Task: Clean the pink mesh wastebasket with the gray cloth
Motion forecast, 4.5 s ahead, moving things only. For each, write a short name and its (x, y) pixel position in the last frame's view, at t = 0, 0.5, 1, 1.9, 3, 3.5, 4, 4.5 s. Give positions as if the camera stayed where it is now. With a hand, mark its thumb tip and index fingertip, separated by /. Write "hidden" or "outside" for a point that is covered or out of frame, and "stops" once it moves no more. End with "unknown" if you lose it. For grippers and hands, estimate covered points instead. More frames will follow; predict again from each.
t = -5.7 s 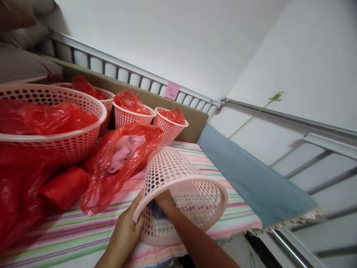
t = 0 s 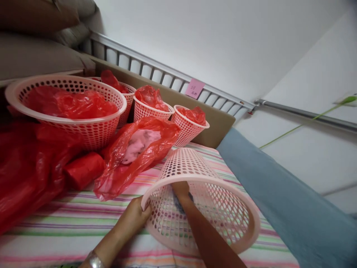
pink mesh wastebasket: (195, 200) (192, 201) (195, 204) (201, 208) (200, 209) (202, 210) (203, 212) (200, 208)
gray cloth: (182, 200) (167, 216) (184, 199) (176, 215) (177, 206) (182, 208) (171, 220) (178, 199)
left hand: (152, 205)/(155, 208) (151, 206)/(154, 209) (150, 211)/(154, 207) (159, 209)/(160, 218) (153, 204)/(156, 211) (160, 219)/(159, 228) (162, 215)/(162, 221) (153, 206)/(155, 212)
right hand: (171, 177)/(171, 174) (164, 216)/(166, 201) (175, 175)/(175, 169) (173, 188)/(175, 182) (176, 182)/(179, 178) (177, 183)/(180, 178) (170, 214)/(176, 200) (176, 178)/(178, 175)

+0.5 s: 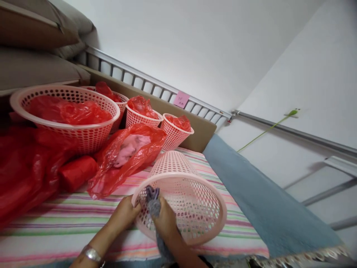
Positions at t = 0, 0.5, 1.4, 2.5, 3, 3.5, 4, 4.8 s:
pink mesh wastebasket: (177, 196) (179, 197) (184, 200) (182, 201) (185, 202) (185, 204) (183, 201) (184, 201)
gray cloth: (155, 212) (172, 199) (164, 213) (166, 205) (170, 206) (159, 217) (166, 199) (167, 203)
left hand: (141, 202)/(143, 205) (140, 207)/(143, 204) (148, 204)/(149, 213) (143, 201)/(145, 207) (149, 213)/(148, 223) (151, 210)/(151, 217) (143, 203)/(145, 208) (143, 203)/(146, 207)
right hand: (153, 213)/(155, 199) (163, 177)/(164, 172) (162, 188)/(164, 183) (164, 183)/(168, 180) (165, 184)/(169, 180) (159, 211)/(164, 199) (165, 180)/(167, 177) (166, 185)/(168, 181)

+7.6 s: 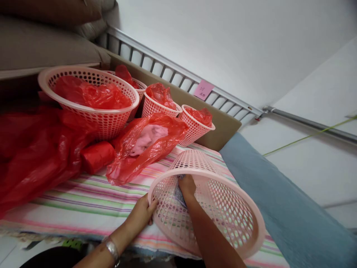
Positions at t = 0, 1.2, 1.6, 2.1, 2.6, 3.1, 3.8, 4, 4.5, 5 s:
pink mesh wastebasket: (201, 203) (201, 204) (198, 205) (200, 207) (198, 200) stops
gray cloth: (180, 192) (178, 192) (159, 211) (165, 211) (172, 184) (171, 187) (155, 215) (176, 186) (172, 189) (163, 201)
left hand: (159, 196)/(159, 204) (156, 189)/(158, 187) (154, 188)/(157, 190) (155, 187)/(158, 185) (154, 187)/(156, 189) stops
right hand: (180, 176)/(184, 174) (177, 177)/(182, 174) (157, 222)/(162, 199) (171, 206)/(177, 184) (180, 175)/(181, 171) (175, 174)/(179, 174) (164, 214)/(164, 198) (184, 179)/(186, 174) (176, 182)/(179, 175) (169, 199)/(172, 188)

